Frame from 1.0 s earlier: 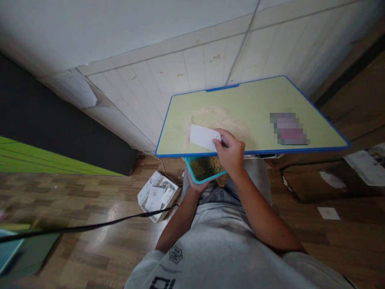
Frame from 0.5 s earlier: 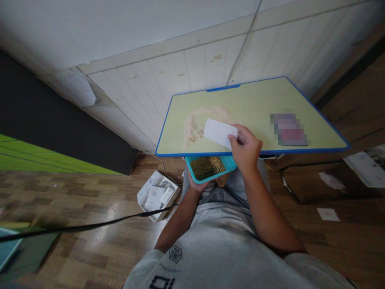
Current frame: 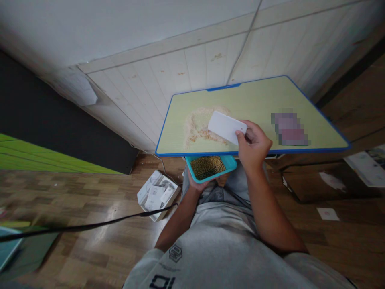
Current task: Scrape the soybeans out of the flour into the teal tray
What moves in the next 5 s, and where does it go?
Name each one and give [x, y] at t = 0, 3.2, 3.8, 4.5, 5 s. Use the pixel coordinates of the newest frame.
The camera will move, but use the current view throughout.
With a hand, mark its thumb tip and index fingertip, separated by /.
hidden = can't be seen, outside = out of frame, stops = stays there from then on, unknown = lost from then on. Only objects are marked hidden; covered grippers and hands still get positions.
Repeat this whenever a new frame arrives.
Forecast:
white phone-shaped scraper: [227, 128] [205, 145] [207, 145] [209, 144] [228, 131]
right hand: [235, 133]/[235, 124] [215, 144]/[211, 140] [216, 144]/[213, 140] [219, 142]/[215, 137] [236, 132]/[238, 127]

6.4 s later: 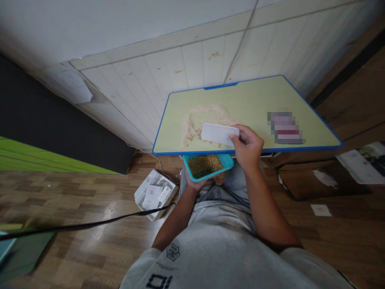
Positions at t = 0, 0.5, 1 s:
white phone-shaped scraper: [220, 134] [215, 137] [213, 140]
right hand: [228, 135]/[227, 129] [224, 137]/[222, 132] [221, 140]/[219, 134]

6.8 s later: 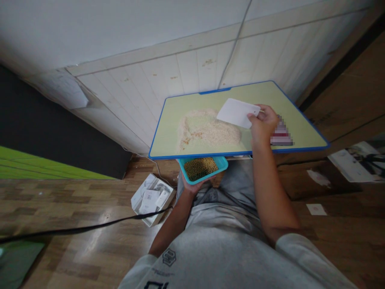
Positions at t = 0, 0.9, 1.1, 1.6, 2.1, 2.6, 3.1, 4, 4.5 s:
white phone-shaped scraper: [238, 113] [214, 128] [212, 127] [209, 128] [207, 128] [205, 126] [202, 126] [208, 133] [211, 136]
right hand: [244, 111]/[248, 109] [223, 129]/[219, 123] [221, 129]/[217, 123] [217, 129]/[212, 123] [216, 128]/[211, 122] [213, 126]/[208, 120] [210, 127]/[205, 121] [218, 131]/[213, 127] [220, 135]/[215, 130]

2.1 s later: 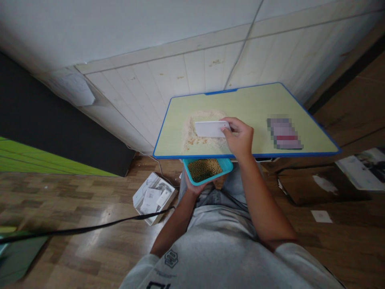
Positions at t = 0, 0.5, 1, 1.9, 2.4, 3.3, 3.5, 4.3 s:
white phone-shaped scraper: [212, 129] [211, 126] [207, 127] [213, 134] [216, 137] [219, 138] [217, 139] [216, 141]
right hand: [221, 129]/[217, 123] [219, 127]/[214, 121] [216, 128]/[210, 122] [223, 133]/[219, 128] [225, 136]/[221, 132] [228, 138]/[224, 132] [227, 139]/[223, 133] [225, 140]/[221, 135]

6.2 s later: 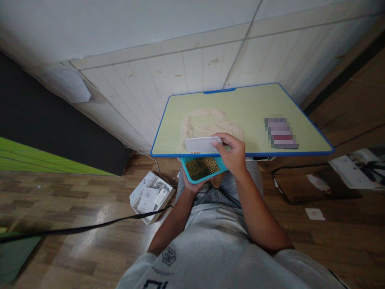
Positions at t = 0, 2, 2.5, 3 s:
white phone-shaped scraper: [203, 145] [201, 147] [210, 136] [199, 143]
right hand: [212, 143]/[208, 138] [210, 143]/[207, 140] [217, 139]/[218, 132] [206, 146]/[204, 138]

